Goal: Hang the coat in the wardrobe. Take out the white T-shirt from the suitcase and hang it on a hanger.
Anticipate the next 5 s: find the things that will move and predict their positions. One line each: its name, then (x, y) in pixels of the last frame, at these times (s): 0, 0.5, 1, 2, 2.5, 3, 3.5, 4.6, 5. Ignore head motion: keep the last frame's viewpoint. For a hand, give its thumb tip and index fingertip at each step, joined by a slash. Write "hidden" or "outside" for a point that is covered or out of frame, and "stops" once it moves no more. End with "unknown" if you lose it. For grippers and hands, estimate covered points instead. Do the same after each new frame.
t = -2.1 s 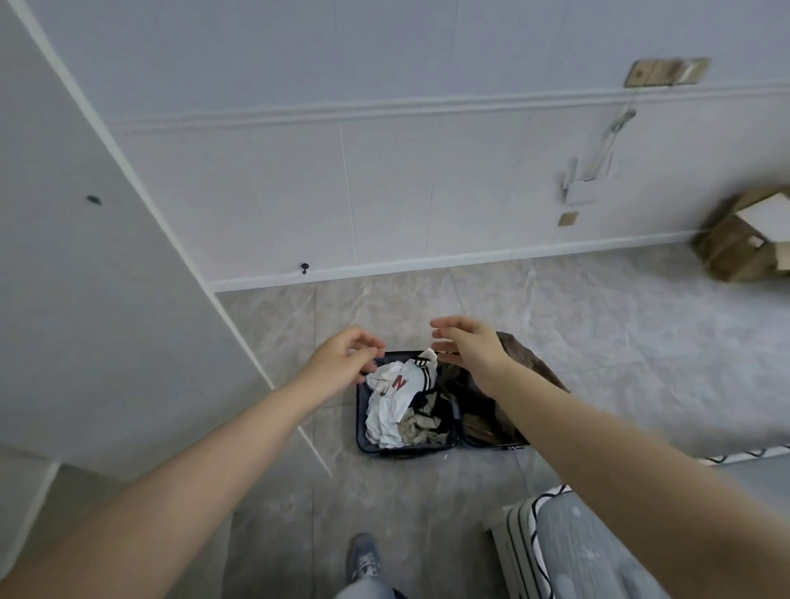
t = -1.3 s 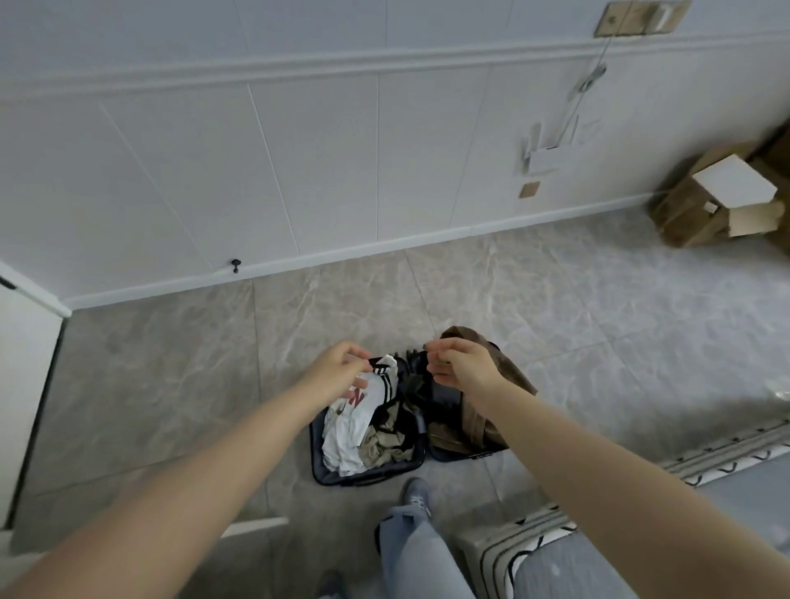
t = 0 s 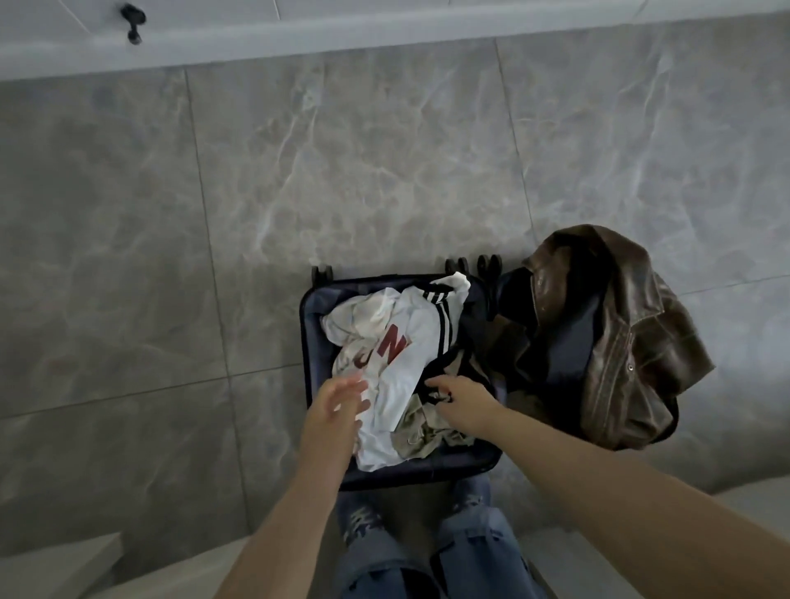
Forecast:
white T-shirt with red letters and black trim: (393, 364) (392, 361) (401, 365) (545, 491) hidden hidden hidden hidden hidden
left hand: (358, 389)/(367, 382) (352, 413)/(359, 405) (401, 389)/(389, 385) (619, 592)/(585, 597) unknown
right hand: (437, 399)/(427, 378) (405, 369)/(402, 372) (418, 404)/(416, 408) (589, 459)/(592, 465) unknown

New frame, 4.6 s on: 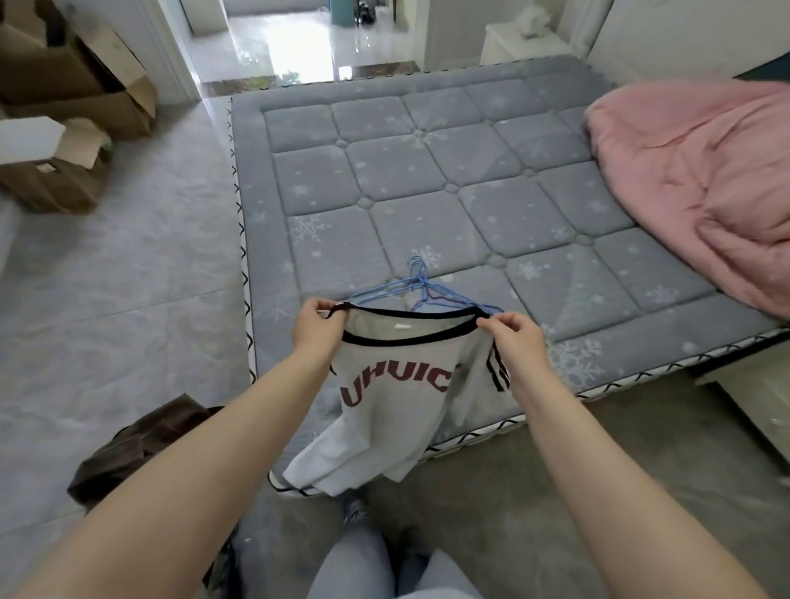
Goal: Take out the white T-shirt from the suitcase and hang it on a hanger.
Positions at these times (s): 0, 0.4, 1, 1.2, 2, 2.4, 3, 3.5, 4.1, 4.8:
white T-shirt with red letters and black trim: (395, 398) (379, 383) (410, 346) (425, 332) (416, 340) (411, 340) (413, 329) (387, 344) (247, 366) (229, 334)
blue clothes hanger: (417, 290) (417, 290) (417, 290) (417, 290) (419, 299) (414, 293) (419, 283) (371, 256) (310, 273) (272, 239)
left hand: (343, 305)/(338, 308) (348, 288)/(343, 289) (380, 281)/(377, 279) (394, 286)/(391, 283) (397, 329)/(398, 331) (394, 330)/(394, 333) (372, 302)/(372, 309) (301, 272)/(304, 279) (87, 253)/(84, 255) (98, 185)/(87, 179)
right hand: (477, 318)/(485, 324) (455, 300)/(461, 301) (462, 285)/(458, 284) (458, 278)/(452, 284) (436, 299)/(436, 297) (444, 297)/(446, 299) (426, 282)/(421, 279) (386, 245)/(374, 238) (345, 245)/(325, 251) (308, 195)/(286, 192)

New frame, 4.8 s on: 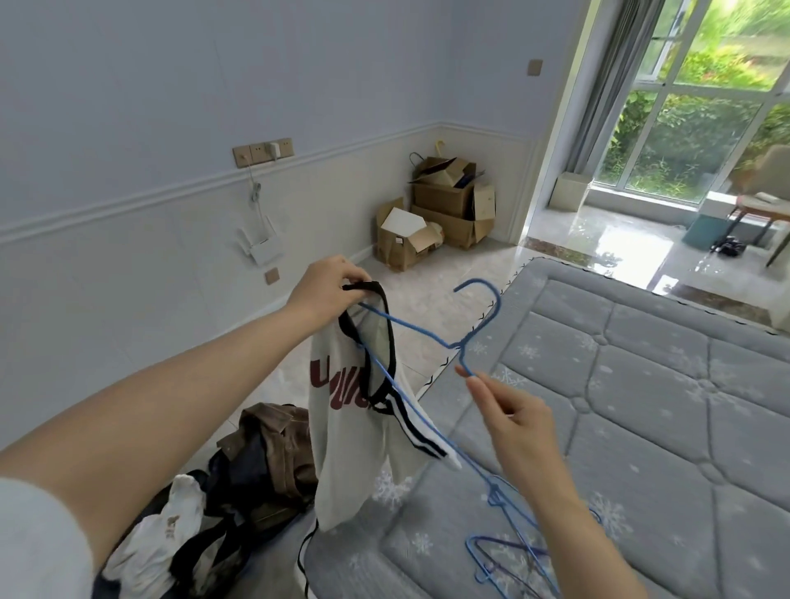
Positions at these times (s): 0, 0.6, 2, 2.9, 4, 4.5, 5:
white T-shirt with red letters and black trim: (355, 420) (354, 422) (381, 441) (391, 462) (412, 471) (413, 480) (405, 486)
blue clothes hanger: (438, 383) (417, 367) (469, 361) (402, 356) (398, 362) (408, 368) (445, 373)
left hand: (373, 290)/(372, 284) (405, 286)/(407, 278) (445, 317)/(422, 318) (380, 342)/(364, 355) (369, 355)/(362, 358) (384, 360)/(371, 363) (421, 368)/(401, 369)
right hand: (470, 382)/(456, 368) (443, 359)/(425, 352) (445, 405)/(453, 420) (511, 424)/(505, 416) (543, 414)/(545, 403) (534, 392)/(535, 397) (477, 382)/(470, 387)

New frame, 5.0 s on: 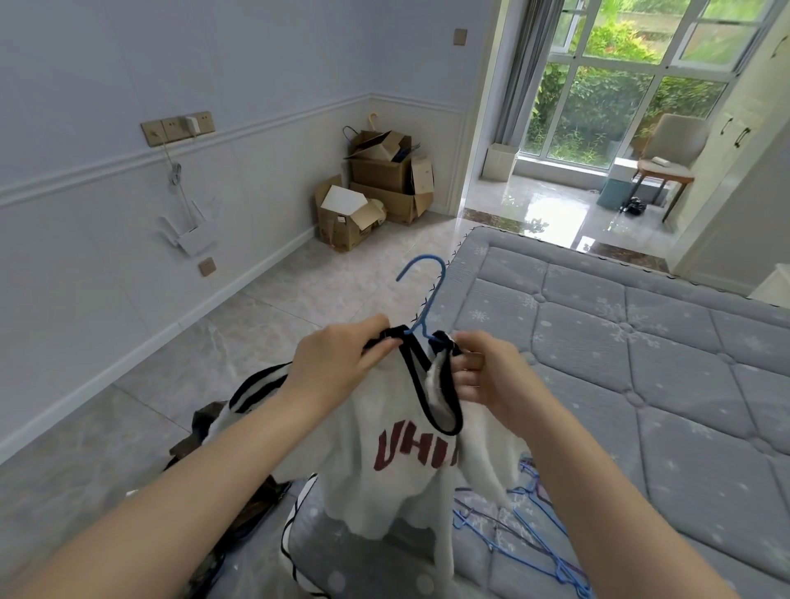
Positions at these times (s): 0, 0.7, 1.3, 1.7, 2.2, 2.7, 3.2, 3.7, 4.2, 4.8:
white T-shirt with red letters and black trim: (395, 451) (395, 400) (325, 399) (324, 455) outside hidden hidden hidden hidden hidden
blue clothes hanger: (420, 340) (412, 281) (339, 256) (314, 289) (192, 452) hidden hidden hidden hidden hidden
left hand: (398, 337)/(377, 341) (298, 277)/(295, 286) (263, 256)/(245, 278) (220, 311)/(212, 316) outside unknown
right hand: (451, 344)/(445, 349) (486, 293)/(486, 302) (454, 282)/(448, 291) (405, 301)/(407, 313) (318, 400)/(323, 419) outside unknown

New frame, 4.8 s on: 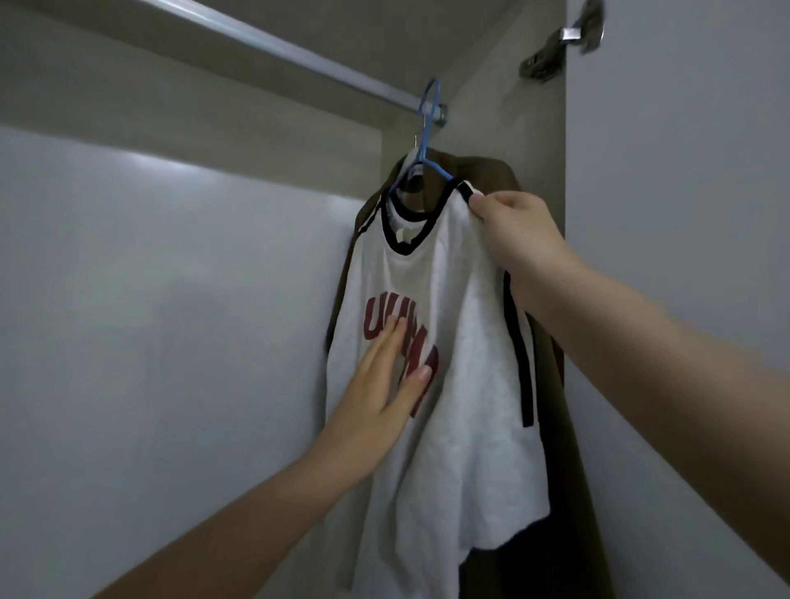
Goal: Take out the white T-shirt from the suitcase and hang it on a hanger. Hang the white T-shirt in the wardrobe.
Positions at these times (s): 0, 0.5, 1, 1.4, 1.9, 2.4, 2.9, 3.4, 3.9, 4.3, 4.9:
white T-shirt with red letters and black trim: (432, 395) (413, 348) (400, 318) (388, 324) (384, 332) (384, 332) hidden hidden hidden hidden hidden
blue clothes hanger: (421, 167) (400, 152) (386, 141) (384, 149) (384, 149) hidden hidden hidden hidden hidden hidden
left hand: (426, 366)/(405, 314) (392, 278)/(377, 245) (403, 296)/(408, 274) (418, 332)/(414, 319) (438, 480)/(435, 462) outside unknown

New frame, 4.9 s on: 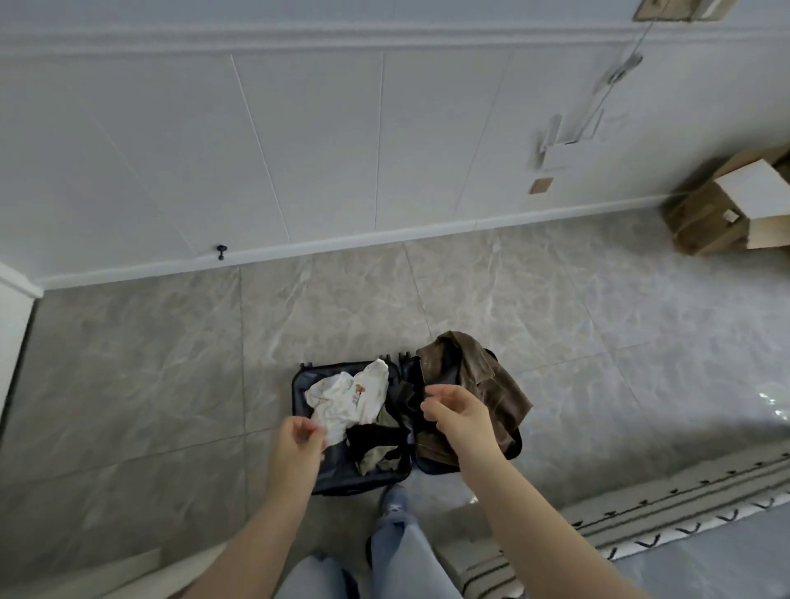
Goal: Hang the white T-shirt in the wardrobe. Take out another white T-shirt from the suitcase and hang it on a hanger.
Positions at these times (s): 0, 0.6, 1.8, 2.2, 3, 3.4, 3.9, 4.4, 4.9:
white T-shirt with bear print: (348, 398) (348, 398) (343, 395) (335, 399) (383, 381) (430, 379) (595, 551) outside hidden
left hand: (321, 433)/(316, 434) (327, 414)/(329, 417) (318, 436)/(322, 437) (333, 403)/(347, 416) (367, 385)/(371, 387) (387, 400)/(395, 409) (606, 469)/(608, 485) outside outside
right hand: (425, 404)/(425, 393) (373, 378)/(370, 375) (350, 414)/(344, 406) (342, 437)/(331, 429) (429, 351)/(424, 351) (513, 301)/(504, 306) (750, 476)/(753, 438) unknown

